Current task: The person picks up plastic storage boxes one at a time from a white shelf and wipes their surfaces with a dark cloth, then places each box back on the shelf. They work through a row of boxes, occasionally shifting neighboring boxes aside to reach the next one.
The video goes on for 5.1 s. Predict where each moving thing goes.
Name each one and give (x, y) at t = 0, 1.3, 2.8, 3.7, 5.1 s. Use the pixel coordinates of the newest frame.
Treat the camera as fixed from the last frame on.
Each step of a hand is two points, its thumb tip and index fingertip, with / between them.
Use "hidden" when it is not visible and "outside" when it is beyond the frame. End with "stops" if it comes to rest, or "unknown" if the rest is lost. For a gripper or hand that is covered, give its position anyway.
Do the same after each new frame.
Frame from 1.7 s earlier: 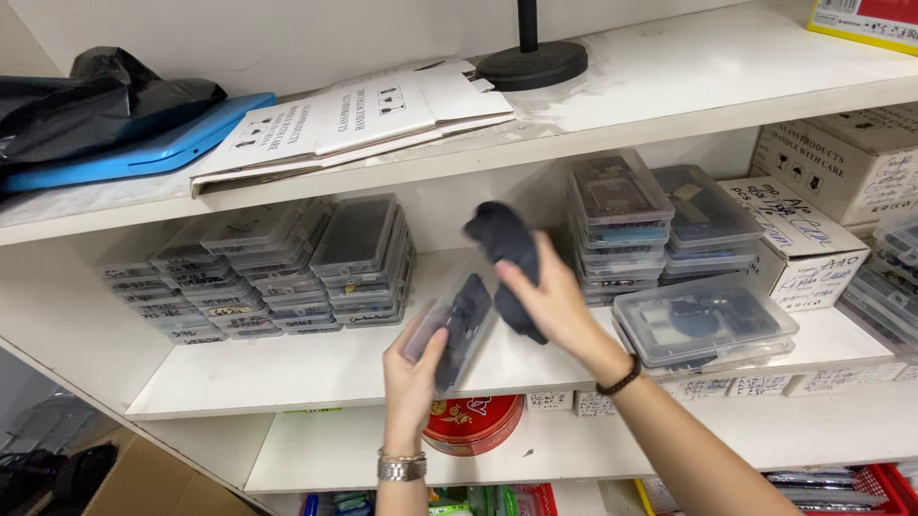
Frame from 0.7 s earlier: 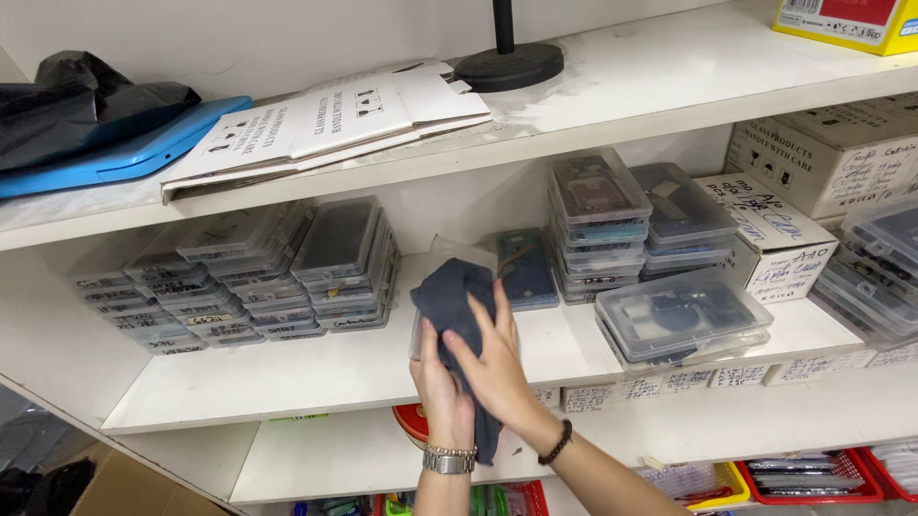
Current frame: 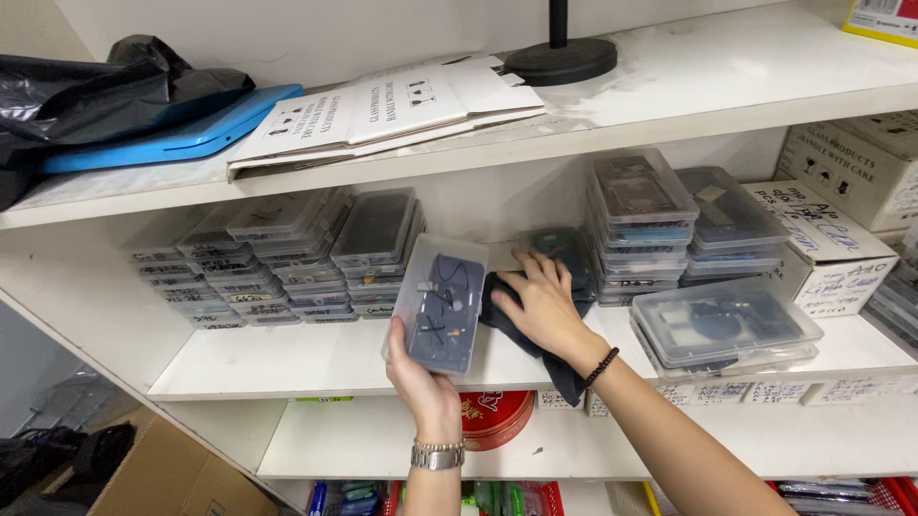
dark grey cloth: (528, 322) (526, 303) (480, 327) (556, 338) (544, 280)
clear box with dark phone and cables: (439, 304) (365, 220) stops
clear box with rubber-banded blue phone: (559, 255) (559, 255) (559, 255) (535, 304) (505, 346)
left hand: (392, 324)/(403, 311) (459, 311)/(447, 281) (427, 304)/(427, 287) (513, 317)/(501, 309) (492, 326)/(489, 313)
right hand: (500, 283)/(517, 245) (508, 336)/(498, 289) (464, 342)/(459, 301) (541, 336)/(553, 295) (523, 259)/(542, 231)

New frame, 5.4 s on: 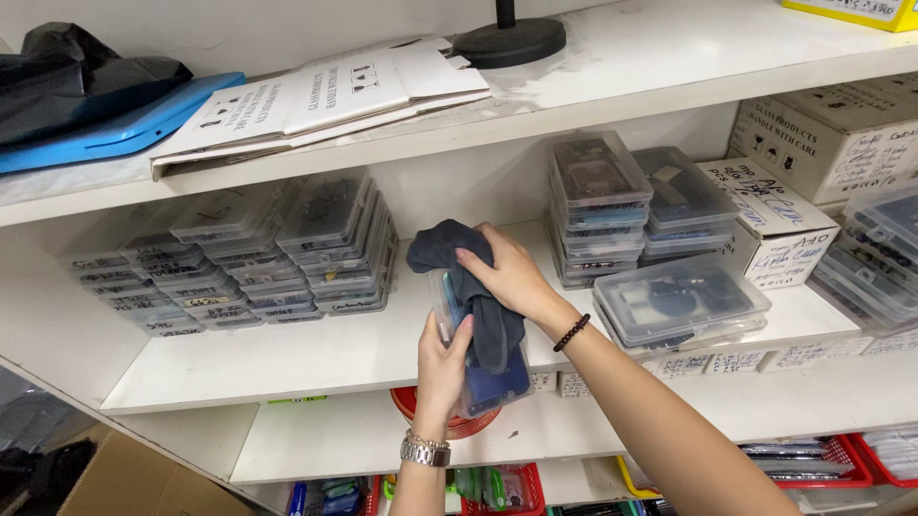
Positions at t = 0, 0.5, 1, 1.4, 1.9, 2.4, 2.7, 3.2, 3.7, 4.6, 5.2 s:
dark grey cloth: (470, 287) (523, 256) (472, 326) (515, 312) (517, 305) (517, 305) (517, 305) (496, 302) (514, 303) (534, 354) (510, 311)
clear box with rubber-banded blue phone: (482, 341) (481, 330) (420, 313) (426, 318) (370, 212) (321, 208) stops
clear box with pink phone frame: (598, 169) (598, 169) (598, 169) (598, 169) (598, 169) (598, 169) (598, 169) (598, 169) (598, 169) (535, 212) (498, 352)
left hand: (471, 317)/(468, 309) (460, 315)/(461, 300) (408, 300)/(412, 288) (400, 299)/(402, 292) (322, 281)/(301, 261) (351, 274)/(318, 222) (363, 278)/(323, 233) (439, 317)/(441, 302) (442, 304)/(448, 294) (497, 218)/(507, 218) (447, 311)/(473, 301)
right hand: (457, 256)/(471, 237) (528, 254)/(535, 245) (486, 299)/(497, 276) (491, 284)/(503, 255) (405, 209)/(409, 200) (369, 225)/(369, 198) (399, 246)/(402, 207) (475, 319)/(464, 280) (497, 327)/(471, 291) (541, 372)/(501, 336) (484, 316)/(472, 271)

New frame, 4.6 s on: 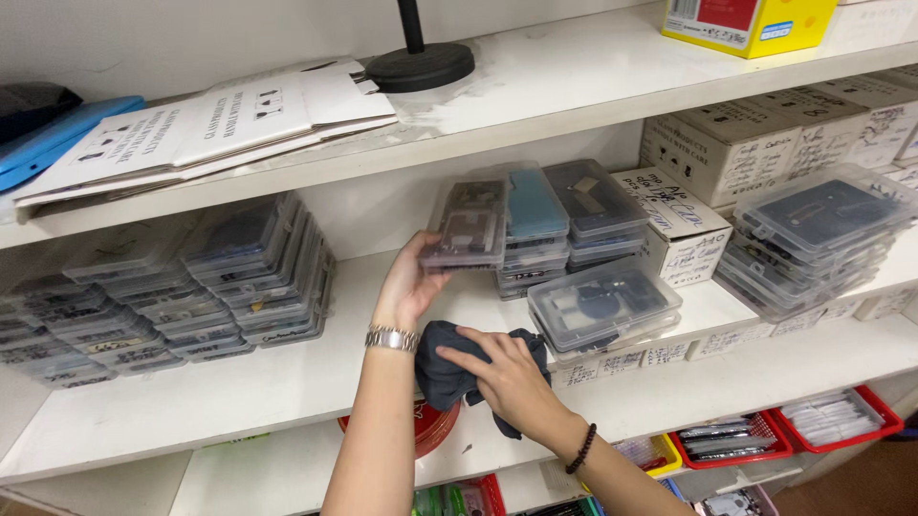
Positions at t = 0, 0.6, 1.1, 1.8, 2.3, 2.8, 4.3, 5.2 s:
dark grey cloth: (466, 365) (440, 323) (466, 294) (471, 310) (449, 305) (439, 322) (456, 374) (441, 277)
clear box with pink phone frame: (466, 225) (438, 366) (458, 358) (436, 361) (414, 375) (425, 388) (369, 319) (368, 355)
left hand: (434, 232)/(444, 231) (389, 329)/(416, 316) (440, 342)/(439, 332) (407, 349)/(424, 344) (389, 365)/(410, 363) (413, 371)/(415, 357) (341, 314)/(362, 310) (339, 352)/(367, 348)
right hand: (484, 380)/(442, 350) (424, 330)/(408, 286) (464, 279)/(468, 240) (467, 284)/(485, 271) (433, 278)/(449, 260) (408, 286)/(415, 278) (403, 394)/(397, 366) (396, 289)/(400, 258)

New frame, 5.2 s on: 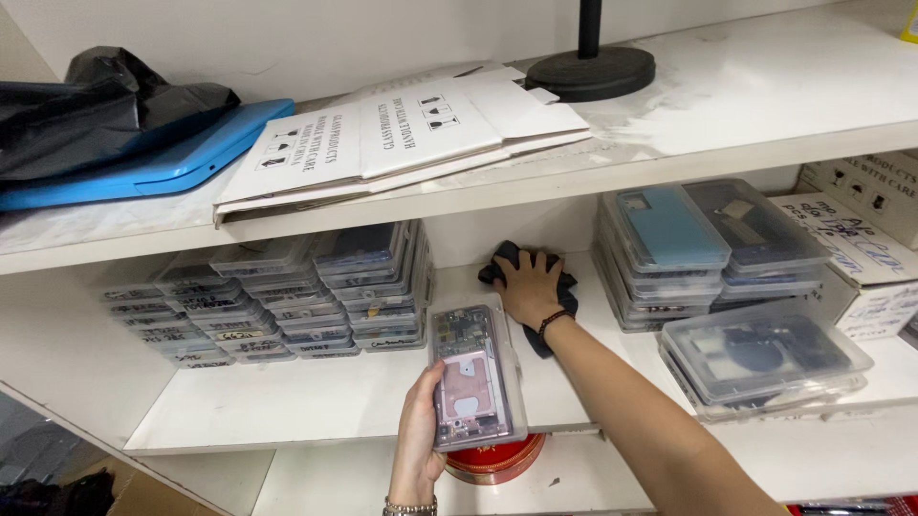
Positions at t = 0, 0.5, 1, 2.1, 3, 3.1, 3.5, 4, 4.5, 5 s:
dark grey cloth: (531, 291) (581, 354) (605, 346) (575, 349) (592, 357) (592, 357) (592, 357) (592, 357) (581, 368) (627, 404)
clear box with pink phone frame: (475, 373) (482, 351) (475, 316) (464, 306) (470, 300) (471, 301) (470, 299) (461, 303) stops
left hand: (433, 361)/(459, 360) (444, 339)/(466, 338) (446, 325)/(426, 316) (496, 354)/(488, 318) (442, 364)/(413, 342) (440, 365)/(412, 343) (438, 367)/(394, 332) (440, 366)/(406, 318) (458, 352)/(436, 317) (639, 224)/(618, 257)
right hand: (485, 299)/(490, 267) (547, 370)/(536, 342) (494, 323)/(507, 294) (533, 364)/(536, 310) (441, 342)/(436, 328) (444, 343)/(438, 324) (443, 330)/(428, 304) (467, 349)/(476, 306) (538, 350)/(541, 296) (594, 437)/(581, 385)

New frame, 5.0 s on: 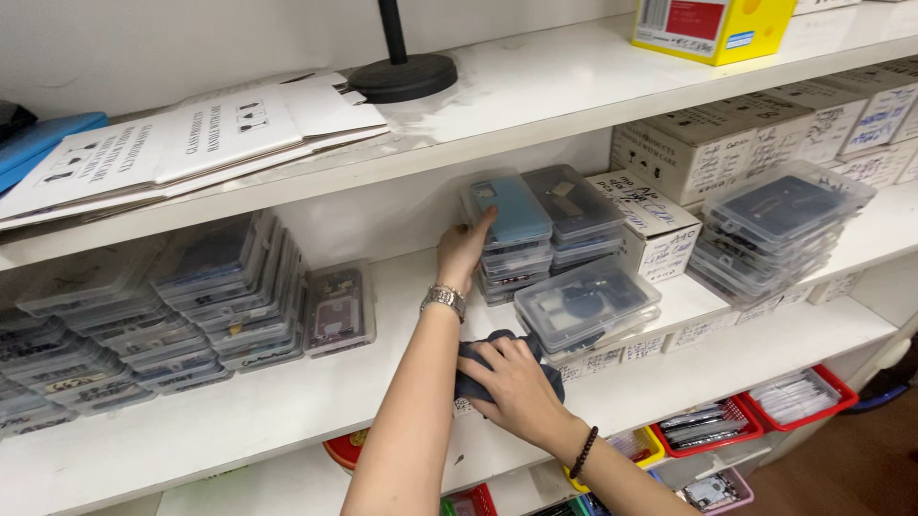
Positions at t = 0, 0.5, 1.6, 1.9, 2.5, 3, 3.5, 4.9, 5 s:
dark grey cloth: (502, 370) (510, 366) (449, 301) (432, 345) (431, 348) (445, 310) (463, 321) (491, 344) (492, 348)
clear box with light blue phone: (506, 209) (420, 271) (413, 337) (401, 290) (386, 306) (377, 340) (367, 320) (325, 296) (325, 296)
left hand: (493, 211)/(483, 242) (398, 290)/(401, 291) (409, 357)/(378, 327) (412, 354)/(393, 294) (358, 330)/(384, 312) (343, 337)/(361, 321) (338, 323)/(359, 313) (433, 278)/(427, 263) (460, 241)/(458, 237)
right hand: (475, 404)/(457, 360) (503, 363)/(504, 309) (455, 245)/(456, 236) (422, 317)/(424, 288) (390, 378)/(383, 316) (417, 280)/(412, 243) (450, 319)/(443, 294) (438, 361)/(443, 306) (445, 376)/(452, 321)

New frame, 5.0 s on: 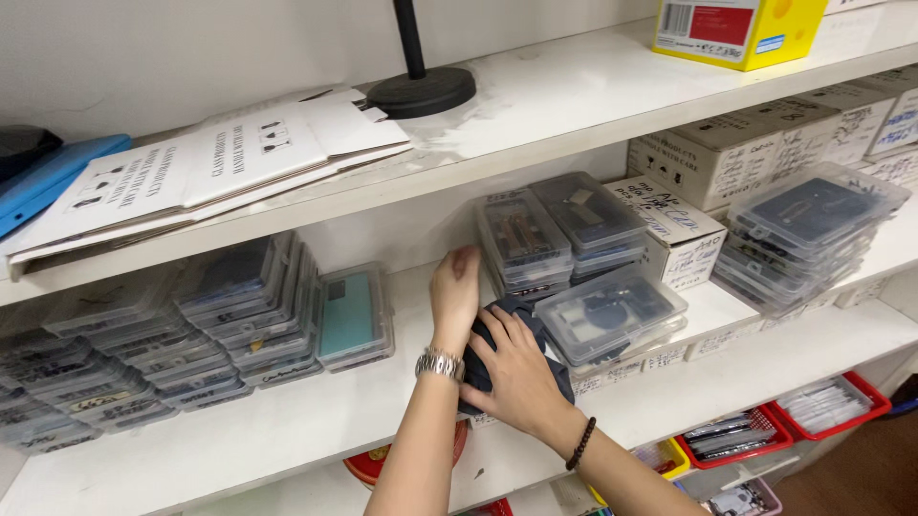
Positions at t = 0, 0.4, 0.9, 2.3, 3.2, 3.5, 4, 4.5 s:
dark grey cloth: (509, 358) (492, 362) (442, 353) (420, 325) (465, 342) (485, 336) (485, 336) (479, 351)
clear box with black and copper phone: (521, 229) (500, 243) (440, 318) (408, 328) (377, 342) (373, 324) (348, 296) (343, 295)
left hand: (474, 250)/(472, 246) (469, 251)/(475, 256) (397, 345)/(406, 324) (389, 335)/(417, 310) (342, 352)/(356, 340) (325, 339)/(353, 326) (373, 367)/(345, 321) (414, 321)/(392, 294)
right hand: (462, 387)/(468, 331) (488, 384)/(468, 351) (436, 375)/(418, 323) (422, 326)/(420, 265) (434, 317)/(439, 302) (413, 322)/(417, 303) (372, 301)/(381, 290) (446, 364)/(445, 315)

